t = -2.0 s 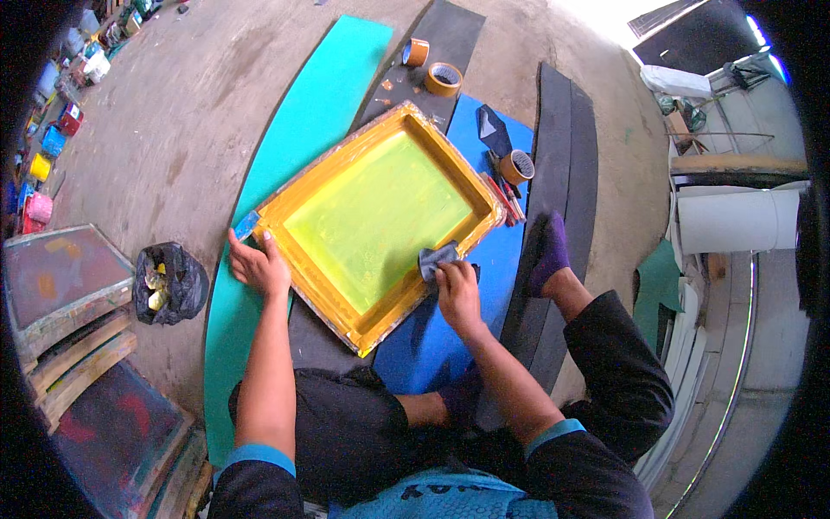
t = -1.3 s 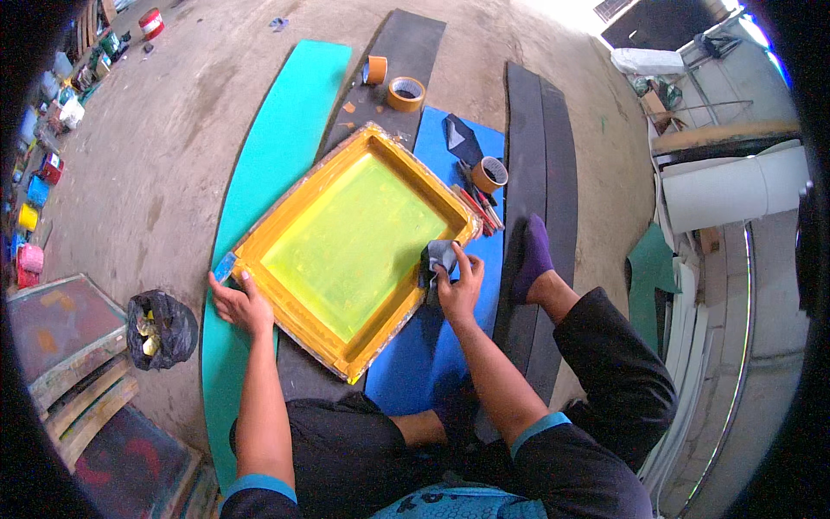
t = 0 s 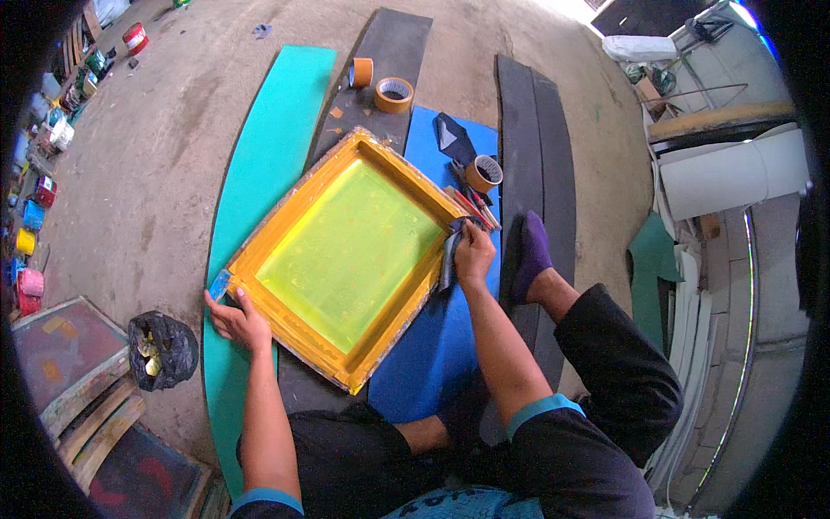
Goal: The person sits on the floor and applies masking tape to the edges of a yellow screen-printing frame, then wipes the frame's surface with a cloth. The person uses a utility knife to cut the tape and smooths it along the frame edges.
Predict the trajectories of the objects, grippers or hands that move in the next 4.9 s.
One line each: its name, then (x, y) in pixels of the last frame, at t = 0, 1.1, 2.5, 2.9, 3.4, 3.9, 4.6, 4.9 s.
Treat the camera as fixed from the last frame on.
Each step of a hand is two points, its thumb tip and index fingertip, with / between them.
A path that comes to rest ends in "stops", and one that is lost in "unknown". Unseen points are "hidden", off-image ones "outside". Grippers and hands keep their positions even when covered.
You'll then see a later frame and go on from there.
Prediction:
dark grey cloth: (451, 252) (444, 245) (356, 367) (363, 372) (336, 361) (300, 337) (244, 295) (240, 297)
left hand: (238, 289)/(205, 292) (239, 288)/(206, 292) (245, 283)/(210, 285) (245, 284)/(209, 287) (246, 286)/(211, 288) (221, 294)/(216, 285) stops
right hand: (464, 229)/(464, 222) (457, 224)/(458, 220) (370, 363)/(368, 359) (374, 381)/(369, 373) (352, 379)/(343, 371) (317, 348)/(311, 343) (257, 303)/(252, 295) (248, 300)/(245, 293)

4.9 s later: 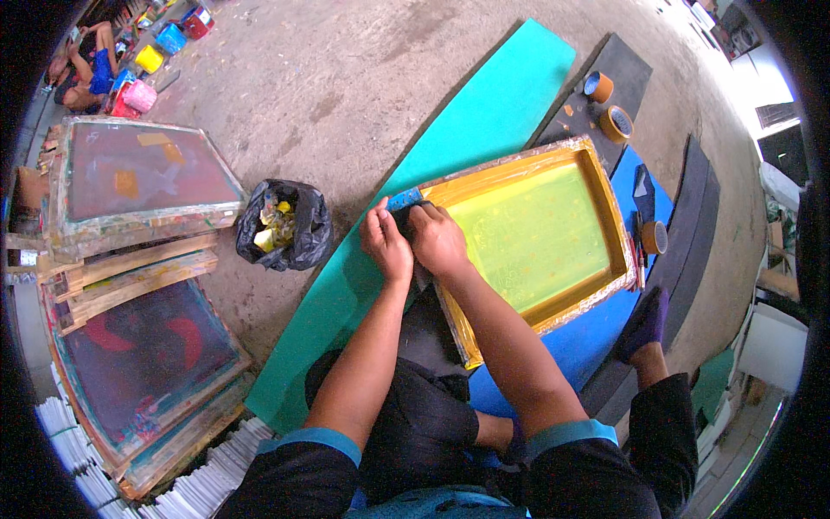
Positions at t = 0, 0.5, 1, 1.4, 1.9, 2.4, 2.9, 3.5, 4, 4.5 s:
dark grey cloth: (409, 221) (414, 226) (427, 239) (437, 275) (436, 269) (449, 297) (453, 298) (445, 276) (435, 225) (426, 198)
left hand: (382, 210)/(386, 200) (378, 210)/(385, 200) (378, 207)/(386, 199) (398, 203)/(385, 196) stops
right hand: (416, 227)/(416, 220) (420, 237)/(422, 235) (430, 256)/(428, 248) (445, 298)/(442, 292) (456, 285)/(456, 270) (459, 315)/(451, 302) (463, 324)/(453, 305) (448, 298)/(444, 281) (451, 234)/(447, 224) (444, 195)/(436, 184)

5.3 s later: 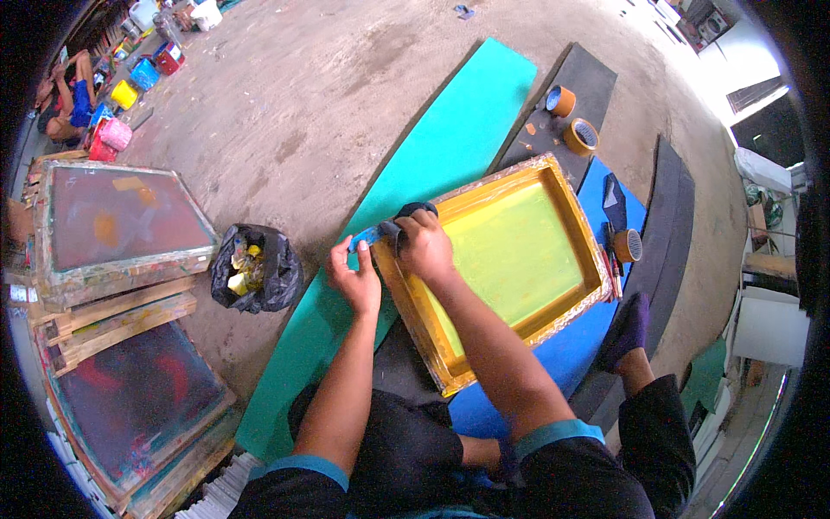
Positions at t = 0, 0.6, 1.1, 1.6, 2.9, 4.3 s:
dark grey cloth: (403, 222) (467, 198) (474, 192) (507, 175) (526, 161) (534, 162)
right hand: (400, 238)/(398, 224) (483, 203)/(476, 188) (490, 196)/(488, 183) (523, 186)/(520, 174) (539, 173)/(544, 166) (545, 176)/(552, 165)

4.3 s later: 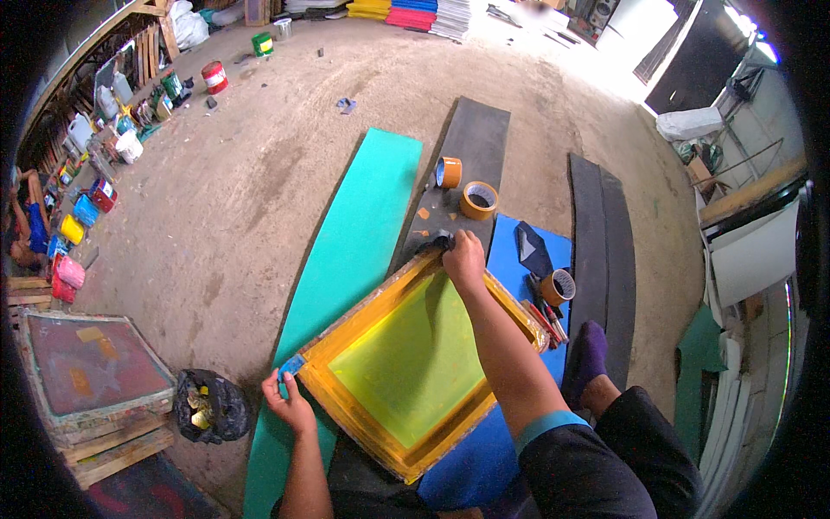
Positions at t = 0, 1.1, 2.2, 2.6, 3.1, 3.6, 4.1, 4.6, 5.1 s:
dark grey cloth: (438, 243) (443, 262) (447, 269) (483, 305) (470, 297) (507, 321) (490, 346) (489, 351) (440, 406)
right hand: (453, 252)/(457, 239) (457, 264)/(457, 250) (473, 279)/(473, 272) (508, 317)/(508, 308) (496, 311)/(498, 298) (527, 335)/(530, 329) (513, 354)/(517, 353) (508, 360)/(511, 360) (461, 418)/(466, 412)

